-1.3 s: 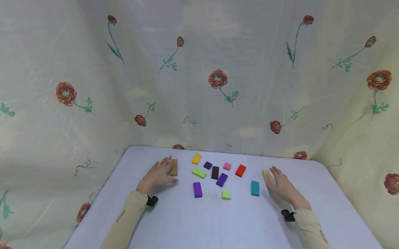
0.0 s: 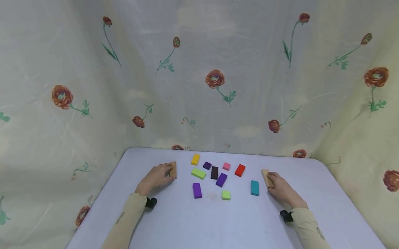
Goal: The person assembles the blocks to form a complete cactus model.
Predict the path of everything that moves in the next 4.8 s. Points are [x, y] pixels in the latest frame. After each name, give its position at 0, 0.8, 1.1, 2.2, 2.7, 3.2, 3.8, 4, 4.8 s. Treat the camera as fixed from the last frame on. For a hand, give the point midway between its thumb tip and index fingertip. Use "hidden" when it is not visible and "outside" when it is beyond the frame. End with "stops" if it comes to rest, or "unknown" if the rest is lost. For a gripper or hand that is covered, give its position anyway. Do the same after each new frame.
long plain wooden block: [173, 170] [174, 185] [177, 193] [210, 217] [227, 224] [238, 230] [238, 233] stops
left hand: [179, 169] [180, 187] [182, 194] [214, 218] [228, 224] [241, 232] [237, 234] [239, 236] [240, 238]

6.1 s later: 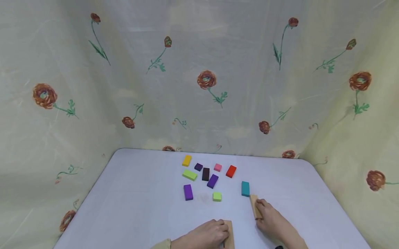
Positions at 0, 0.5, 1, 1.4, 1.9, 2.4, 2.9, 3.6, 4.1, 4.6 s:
long plain wooden block: [256, 207] [249, 211] [240, 207] [232, 203] [226, 202] [225, 203] [224, 205] [226, 208] stops
right hand: [257, 207] [249, 211] [241, 207] [233, 204] [228, 202] [227, 203] [226, 205] [227, 207] [227, 205] [224, 189]

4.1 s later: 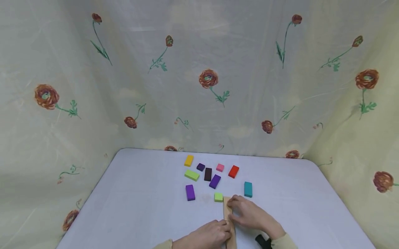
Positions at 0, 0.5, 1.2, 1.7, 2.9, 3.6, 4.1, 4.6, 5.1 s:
small lime green square block: [219, 197] [219, 197] [219, 197] [219, 197] [224, 189] [228, 189] [228, 190] stops
right hand: [229, 206] [226, 189] [222, 189] [222, 192] [227, 184] [232, 184] [231, 184] [230, 187] [230, 188]

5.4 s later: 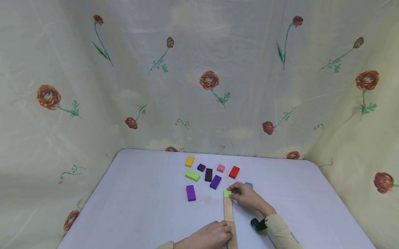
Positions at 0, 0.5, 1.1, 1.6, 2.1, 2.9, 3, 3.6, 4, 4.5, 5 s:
teal rectangular block: [249, 185] [249, 185] [249, 185] [249, 185] [249, 189] [248, 191] [248, 191] [248, 196] [245, 199] [241, 202] [240, 203]
right hand: [231, 188] [230, 189] [235, 181] [246, 176] [249, 182] [250, 186] [249, 187] [246, 191] [243, 194] [240, 197] [239, 199]

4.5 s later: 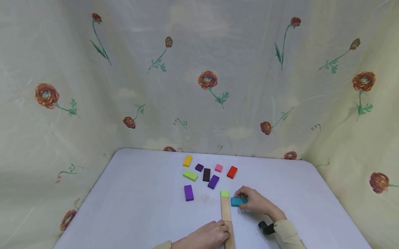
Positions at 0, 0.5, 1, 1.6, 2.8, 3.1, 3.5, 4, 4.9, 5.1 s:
red rectangular block: [232, 172] [232, 172] [232, 172] [232, 172] [232, 172] [232, 172] [231, 172] [232, 172] [240, 181] [240, 183]
right hand: [238, 197] [236, 198] [236, 199] [236, 192] [239, 166] [237, 167] [236, 168] [236, 169] [243, 177] [243, 179]

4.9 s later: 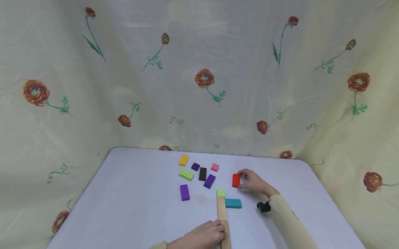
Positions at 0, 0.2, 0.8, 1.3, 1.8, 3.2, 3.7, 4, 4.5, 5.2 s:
red rectangular block: [236, 181] [236, 183] [237, 187] [238, 190] [239, 191] stops
right hand: [239, 176] [239, 178] [240, 182] [241, 185] [241, 187] [240, 183] [233, 175] [225, 172] [215, 175] [213, 176]

